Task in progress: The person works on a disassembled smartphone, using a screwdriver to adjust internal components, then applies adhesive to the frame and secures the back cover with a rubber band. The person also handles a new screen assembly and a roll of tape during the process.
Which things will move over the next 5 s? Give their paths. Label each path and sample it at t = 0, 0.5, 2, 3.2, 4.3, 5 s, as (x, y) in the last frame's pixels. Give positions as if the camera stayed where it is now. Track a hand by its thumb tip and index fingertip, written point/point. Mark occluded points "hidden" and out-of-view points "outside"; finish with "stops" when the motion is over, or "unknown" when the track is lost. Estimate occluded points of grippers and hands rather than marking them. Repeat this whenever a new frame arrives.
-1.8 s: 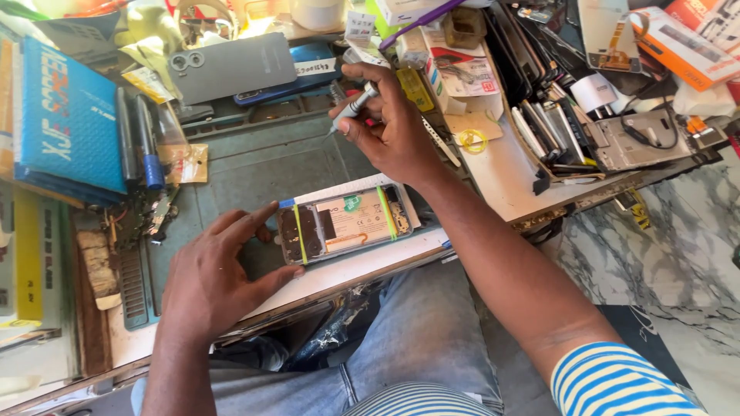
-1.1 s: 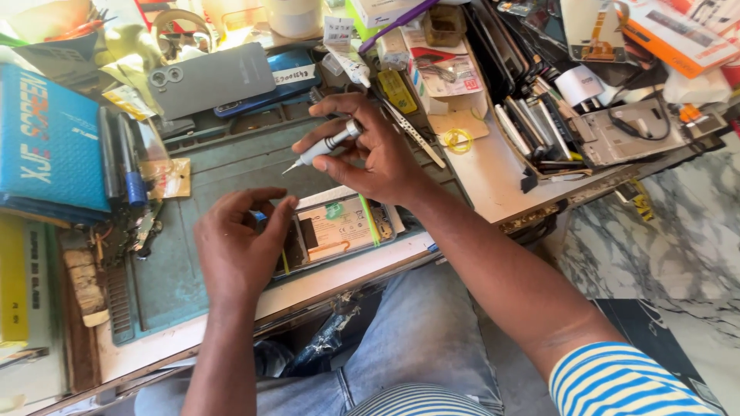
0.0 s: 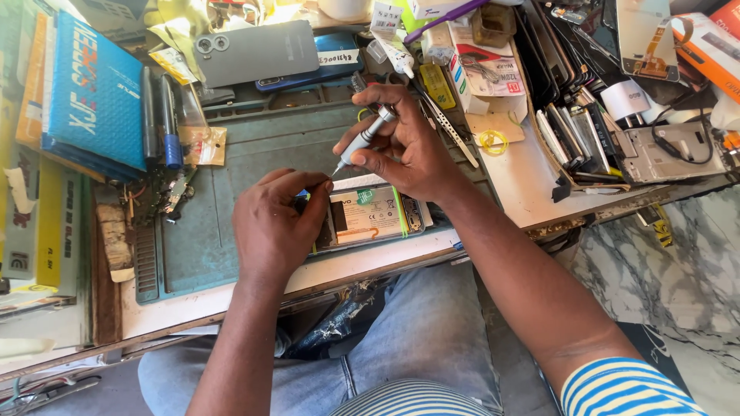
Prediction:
gray precision screwdriver: (364, 138) (365, 137) (436, 164) (423, 168) (426, 170) (429, 165)
left hand: (325, 184)/(324, 181) (323, 184)/(323, 176) (342, 207)/(331, 174) stops
right hand: (354, 158)/(361, 101) (358, 154)/(365, 103) (424, 179)/(443, 128) (418, 187)/(418, 136) (404, 186)/(412, 134) (412, 186)/(417, 129)

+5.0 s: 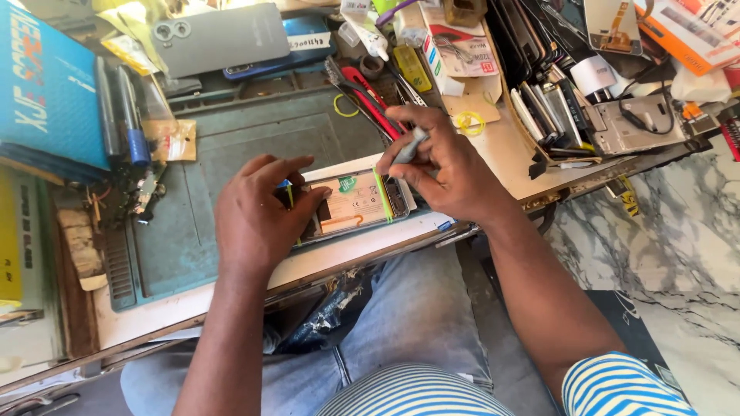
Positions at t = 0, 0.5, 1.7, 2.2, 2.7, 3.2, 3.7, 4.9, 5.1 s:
opened smartphone with exposed battery: (342, 203) (338, 205) (338, 205) (338, 205) (338, 205) (338, 205) (338, 205) (392, 69) (413, 67)
gray precision screwdriver: (408, 148) (325, 117) stops
yellow-green rubber band: (290, 196) (290, 196) (290, 196) (290, 196) (290, 196) (290, 196) (290, 196) (388, 8) (416, 6)
green rubber band: (383, 194) (383, 194) (383, 194) (383, 194) (383, 194) (383, 194) (383, 194) (399, 129) (411, 123)
left hand: (325, 192)/(309, 160) (267, 154)/(269, 146) (507, 289)/(508, 242) (522, 302)/(521, 275) (506, 291)/(509, 276) (363, 324)/(364, 303) (378, 325)/(395, 304) (311, 205)/(305, 204) (318, 210)/(310, 211)
right hand: (392, 171)/(394, 112) (331, 138)/(328, 110) outside unknown

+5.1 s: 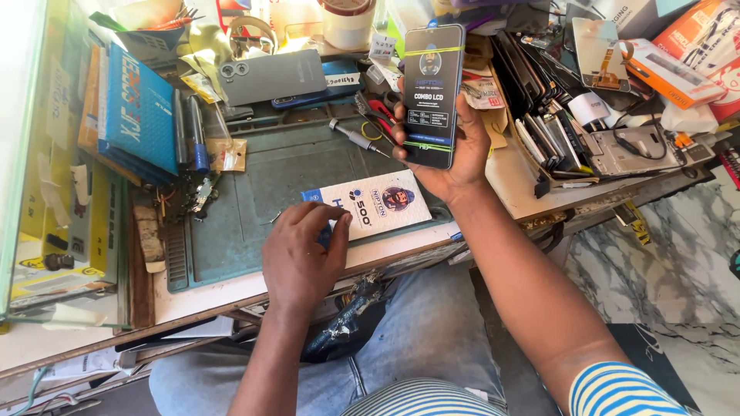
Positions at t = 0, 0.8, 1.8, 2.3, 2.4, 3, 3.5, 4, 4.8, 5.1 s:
opened smartphone with exposed battery: (430, 97) (432, 105) (420, 114) (423, 114) (422, 114) (426, 114) stops
yellow-green rubber band: (432, 51) (432, 62) (417, 74) (421, 73) (419, 74) (422, 73) stops
green rubber band: (428, 146) (431, 157) (424, 163) (432, 163) (431, 165) (434, 164) (438, 164) (440, 164) (431, 165) (430, 165)
left hand: (346, 216)/(339, 217) (399, 211)/(403, 177) (400, 176)/(392, 115) (409, 194)/(405, 141) (410, 194)/(406, 141) (417, 198)/(416, 138) (420, 199)/(419, 141) (426, 199)/(434, 142) (425, 207)/(423, 191) (431, 206)/(435, 175)
right hand: (469, 93)/(402, 82) (478, 102)/(397, 101) (465, 109)/(401, 99) (467, 110)/(393, 102) (467, 111)/(391, 103) (470, 110)/(393, 101) (472, 111)/(395, 107) stops

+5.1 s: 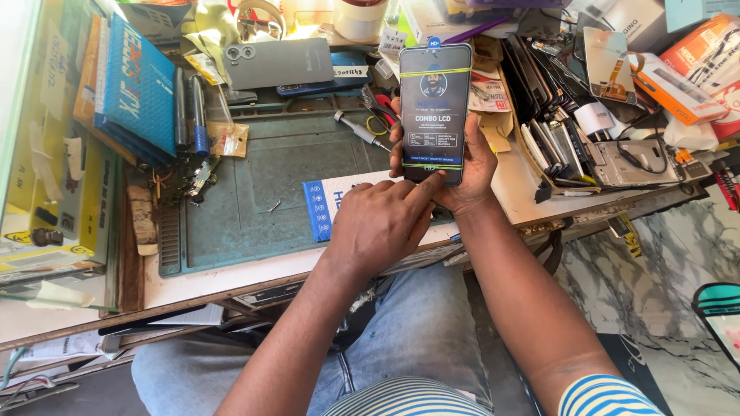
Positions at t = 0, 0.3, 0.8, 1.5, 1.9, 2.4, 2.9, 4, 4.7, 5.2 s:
opened smartphone with exposed battery: (434, 113) (433, 114) (433, 114) (437, 115) (431, 117) (350, 189) (331, 313) (315, 341) stops
yellow-green rubber band: (435, 72) (433, 72) (434, 73) (440, 75) (434, 76) (321, 165) (305, 293) (284, 314) stops
green rubber band: (431, 165) (429, 166) (432, 166) (430, 163) (428, 169) (399, 221) (376, 344) (355, 370) stops
white and blue screen packet: (330, 203) (330, 203) (330, 203) (330, 203) (330, 203) (330, 203) (330, 203) (330, 203) (330, 203) (342, 114)
left hand: (430, 206)/(436, 175) (434, 205)/(443, 168) (431, 207)/(432, 189) (421, 206)/(425, 182) (404, 186)/(399, 162) (359, 176)/(353, 135) (332, 297)/(340, 257) (312, 320)/(324, 286) stops
right hand: (481, 114)/(397, 106) (481, 113)/(397, 106) (481, 115)/(396, 105) (475, 122)/(405, 95) (465, 137)/(402, 98) (354, 233)/(371, 140) (347, 377)/(360, 270) (273, 210)/(282, 200) (342, 216)/(316, 176) (345, 129)/(341, 96)

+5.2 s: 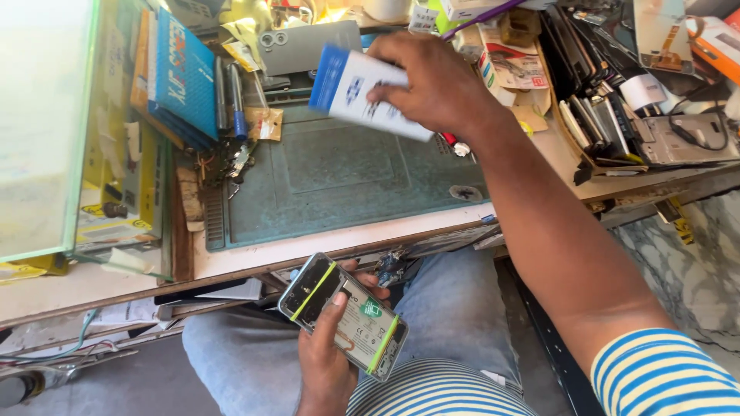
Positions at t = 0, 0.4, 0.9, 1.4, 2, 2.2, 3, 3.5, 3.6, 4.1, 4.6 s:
opened smartphone with exposed battery: (343, 315) (331, 260) (316, 211) (312, 212) (383, 270) (391, 284) (396, 297) (358, 282) (347, 271) (340, 213) (350, 213)
yellow-green rubber band: (312, 291) (293, 232) (277, 188) (274, 188) (366, 224) (372, 235) (424, 202) (433, 151) (444, 145) (434, 155) (434, 155)
green rubber band: (383, 344) (376, 291) (369, 241) (370, 245) (403, 315) (407, 328) (402, 346) (385, 324) (378, 312) (379, 257) (381, 277)
white and blue screen packet: (372, 92) (370, 169) stops
left hand: (342, 297)/(352, 265) (321, 239)/(335, 208) (301, 187)/(319, 160) (287, 188)/(321, 163) (383, 260)/(406, 238) (394, 273)/(414, 259) (407, 281)/(423, 265) (360, 258)/(374, 204) (348, 246)/(360, 191) (338, 190)/(347, 144) (348, 184)/(361, 160)
right hand: (374, 110)/(370, 77) (336, 167)/(322, 126) (425, 364)/(409, 302) outside (399, 231)/(393, 214) (393, 237)/(391, 223) (429, 193)/(427, 194) (441, 153)/(443, 145) (449, 147)/(448, 137) (408, 256)/(397, 242) (397, 288)/(397, 274)

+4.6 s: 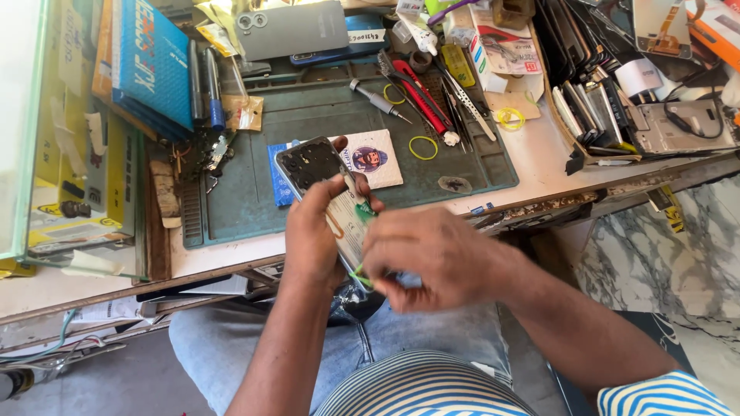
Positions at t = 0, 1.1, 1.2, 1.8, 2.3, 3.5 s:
opened smartphone with exposed battery: (335, 208) (315, 150) (322, 151) (334, 159) (342, 167) (341, 163)
green rubber band: (362, 277) (468, 122) stops
white and red glue tube: (421, 32) (421, 32) (421, 32) (421, 32) (423, 33) (435, 116)
left hand: (332, 178)/(347, 152) (302, 144)/(283, 111) (278, 142)/(278, 128) (306, 185)/(258, 135) (324, 218)/(283, 128) (387, 208)/(360, 137)
right hand: (382, 287)/(381, 273) (365, 214)/(361, 110) (372, 201)/(361, 96) (391, 134)/(393, 85) (430, 39)/(440, 29) (484, 138)/(484, 136)

